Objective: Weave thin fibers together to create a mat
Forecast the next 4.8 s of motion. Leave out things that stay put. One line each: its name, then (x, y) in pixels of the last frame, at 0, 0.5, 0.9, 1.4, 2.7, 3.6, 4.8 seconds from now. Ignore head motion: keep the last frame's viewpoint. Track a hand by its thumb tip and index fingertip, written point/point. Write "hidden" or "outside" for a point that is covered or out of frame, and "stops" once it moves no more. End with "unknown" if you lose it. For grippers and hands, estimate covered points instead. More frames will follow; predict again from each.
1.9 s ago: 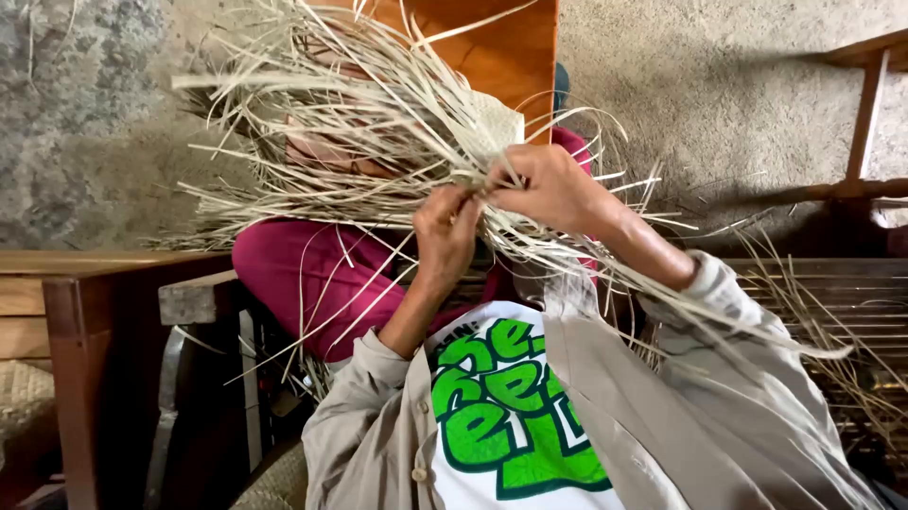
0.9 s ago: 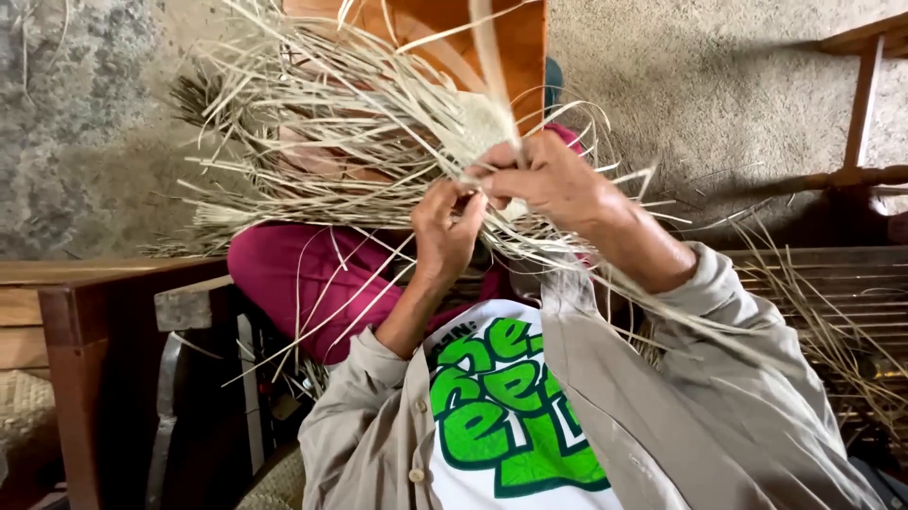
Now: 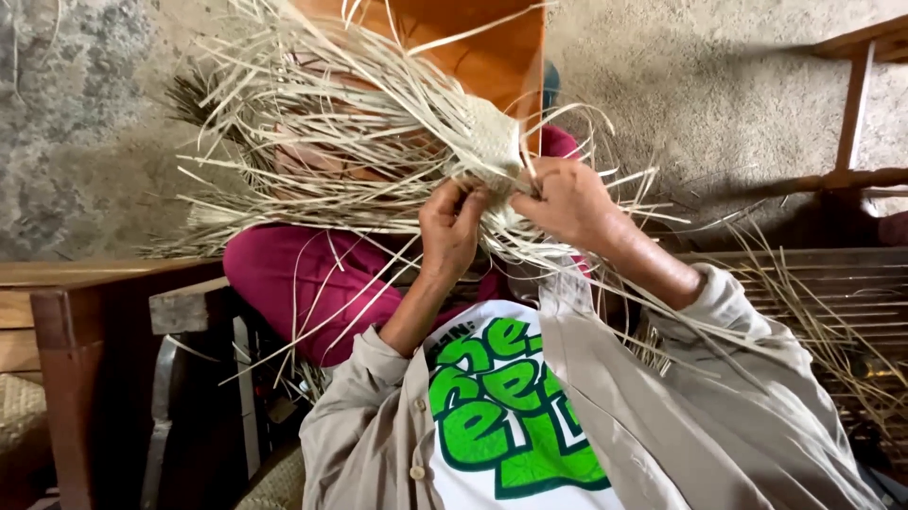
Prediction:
partly woven straw mat with loose fibers: (480, 150) (474, 150) (466, 150) (461, 148) (464, 157) (447, 142) (455, 154)
left hand: (484, 190)/(487, 187) (494, 192)/(488, 189) (485, 183)/(485, 187) (475, 188)/(471, 204) (289, 121)/(263, 133) (453, 178)/(439, 194) (462, 227)/(464, 244)
right hand: (510, 199)/(519, 201) (481, 197)/(488, 216) (479, 176)/(495, 173) (455, 181)/(479, 175) (484, 231)/(491, 242) (448, 192)/(438, 176) (470, 219)/(494, 216)

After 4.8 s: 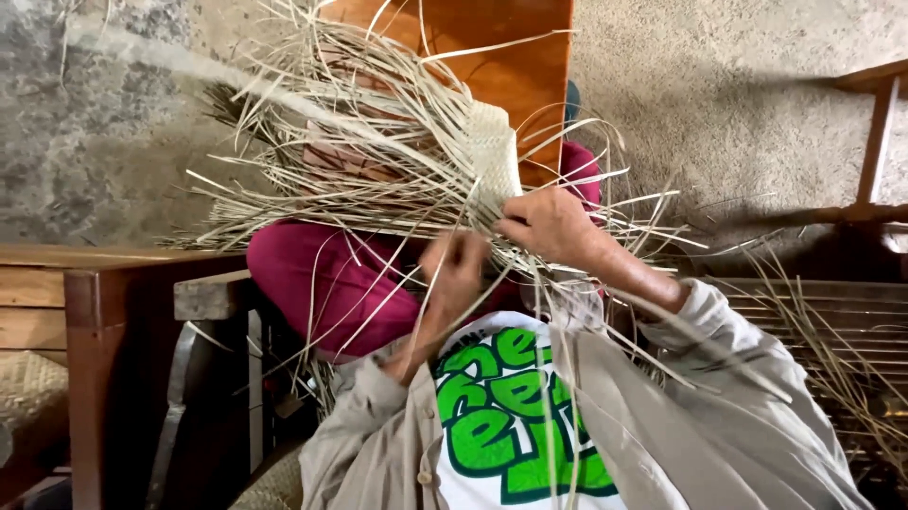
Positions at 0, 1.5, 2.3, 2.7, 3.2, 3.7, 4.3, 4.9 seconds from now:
partly woven straw mat with loose fibers: (484, 162) (484, 146) (500, 157) (503, 157) (500, 155) (509, 155) stops
left hand: (485, 233)/(486, 249) (475, 196)/(472, 190) (491, 199)/(494, 195) (500, 200)/(497, 195) (503, 204)/(502, 204) (508, 200)/(509, 207) (518, 209)/(516, 209) (506, 194)/(513, 205)
right hand: (493, 226)/(516, 225) (466, 200)/(478, 195) (513, 213)/(505, 206) (523, 215)/(512, 218) (498, 206)/(502, 194) (523, 209)/(529, 194) (516, 213)/(517, 216) (522, 208)/(525, 211)

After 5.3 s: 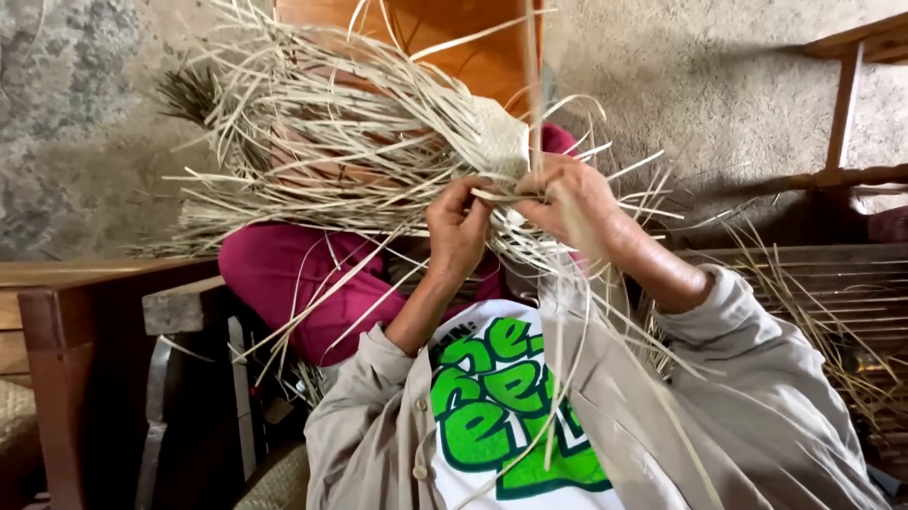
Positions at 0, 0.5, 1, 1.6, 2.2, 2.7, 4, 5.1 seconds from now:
partly woven straw mat with loose fibers: (490, 150) (484, 146) (477, 156) (476, 164) (471, 170) (470, 157) (434, 133) (445, 149)
left hand: (490, 189)/(493, 188) (499, 195)/(498, 189) (468, 179)/(466, 177) (464, 198)/(465, 188) (355, 127)/(344, 130) (450, 204)/(452, 216) (440, 170)/(434, 174) (428, 213)/(409, 200)
right hand: (515, 203)/(511, 194) (483, 182)/(482, 172) (522, 266)/(504, 250) (592, 132)/(582, 140) (491, 246)/(517, 258) (477, 238)/(496, 256) (426, 179)/(425, 164) (459, 221)/(473, 229)

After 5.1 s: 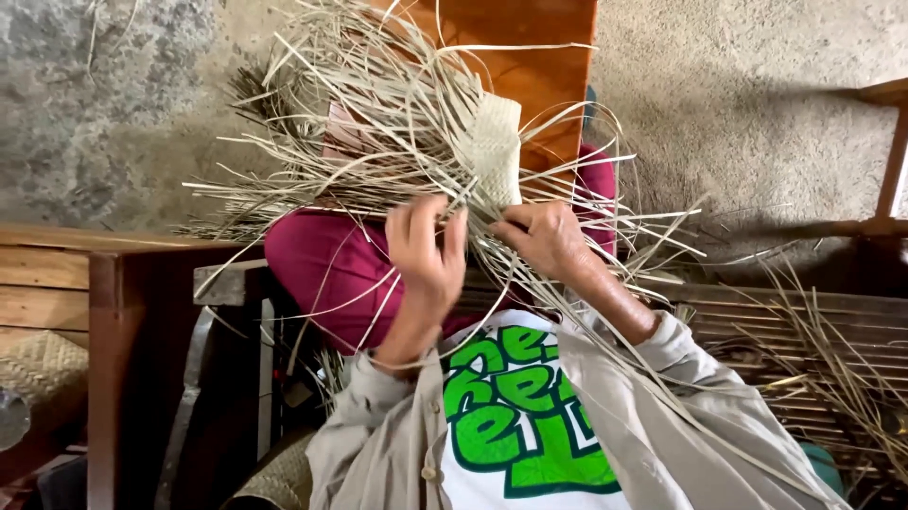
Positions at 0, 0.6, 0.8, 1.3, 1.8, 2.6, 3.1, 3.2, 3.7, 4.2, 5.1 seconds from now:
partly woven straw mat with loose fibers: (487, 156) (485, 156) (489, 149) (489, 146) (499, 155) (511, 164) (516, 159) (519, 157) (514, 156) (529, 161) (533, 165)
left hand: (466, 213)/(448, 199) (466, 218)/(469, 216) (473, 217)/(474, 214) (472, 211)/(475, 199) (478, 204)/(477, 196) (491, 206)/(492, 203) (505, 208)/(504, 204) (511, 213)/(507, 210) (505, 206)/(504, 211) (515, 206)/(521, 205) (523, 210)/(523, 212)
right hand: (492, 226)/(504, 235) (494, 224)/(508, 230) (471, 210)/(473, 198) (454, 200)/(464, 199) (476, 233)/(479, 236) (567, 196)/(569, 193) (522, 223)/(520, 217) (520, 210)/(507, 208) (511, 220)/(510, 211) (530, 227)/(552, 228) (544, 230)/(551, 230)

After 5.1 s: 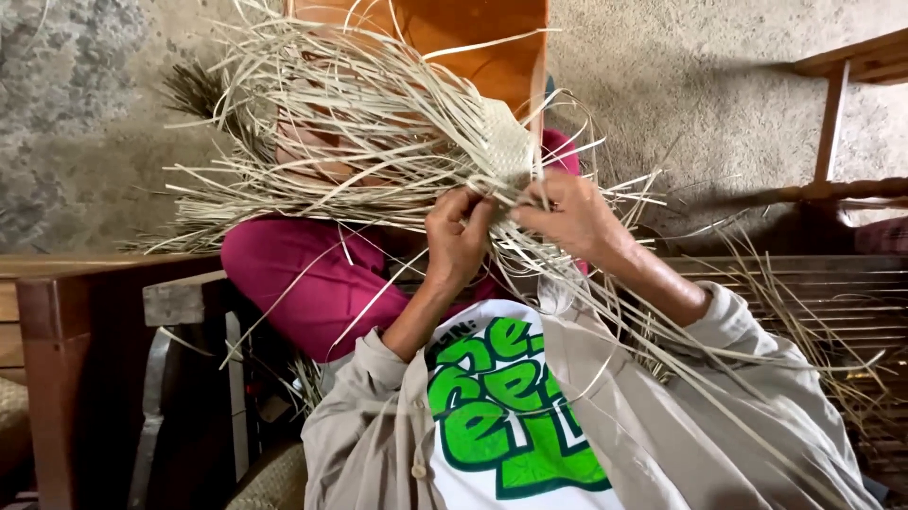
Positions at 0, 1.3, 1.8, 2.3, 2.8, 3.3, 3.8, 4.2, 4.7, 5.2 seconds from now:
partly woven straw mat with loose fibers: (498, 153) (502, 158) (489, 154) (484, 160) (488, 159) (478, 160) (485, 150) (477, 150) (454, 148) (447, 135)
left hand: (491, 199)/(491, 201) (500, 203)/(496, 216) (502, 201)/(483, 198) (478, 183)/(474, 184) (496, 192)/(474, 185) (317, 123)/(280, 132) (460, 238)/(460, 191) (475, 189)/(472, 201) (450, 184)/(438, 183) (444, 180)/(432, 183)
right hand: (514, 219)/(521, 218) (524, 218)/(530, 224) (494, 193)/(486, 183) (515, 266)/(529, 268) (487, 237)/(511, 251) (488, 228)/(503, 246) (498, 213)/(497, 229) (490, 219)/(487, 230) (452, 221)/(469, 219) (432, 185)/(434, 178)

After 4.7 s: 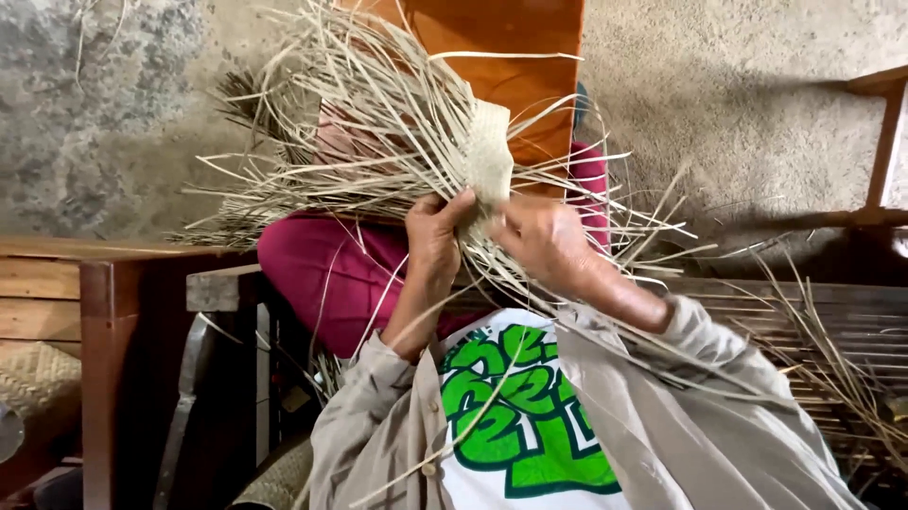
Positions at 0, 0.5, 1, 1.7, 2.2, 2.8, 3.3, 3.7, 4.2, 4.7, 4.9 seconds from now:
partly woven straw mat with loose fibers: (482, 159) (476, 146) (481, 160) (483, 155) (480, 158) (482, 149) (486, 147) (493, 155) (512, 156) stops
left hand: (477, 193)/(465, 192) (471, 189)/(459, 192) (473, 177)/(463, 192) (465, 212)/(447, 207) (466, 216)/(465, 214) (471, 209)/(467, 213) (465, 203)/(471, 199) (478, 200)/(482, 198) (501, 208)/(498, 201) (503, 213)/(502, 213) (495, 204)/(499, 205)
right hand: (475, 229)/(493, 229) (458, 194)/(461, 187) (425, 351)/(414, 351) (487, 211)/(491, 216) (487, 210)/(494, 218) (454, 203)/(463, 196) (465, 213)/(472, 213) (501, 224)/(493, 217) (516, 218)/(512, 222) (491, 217)/(490, 201) (506, 228)/(510, 225)

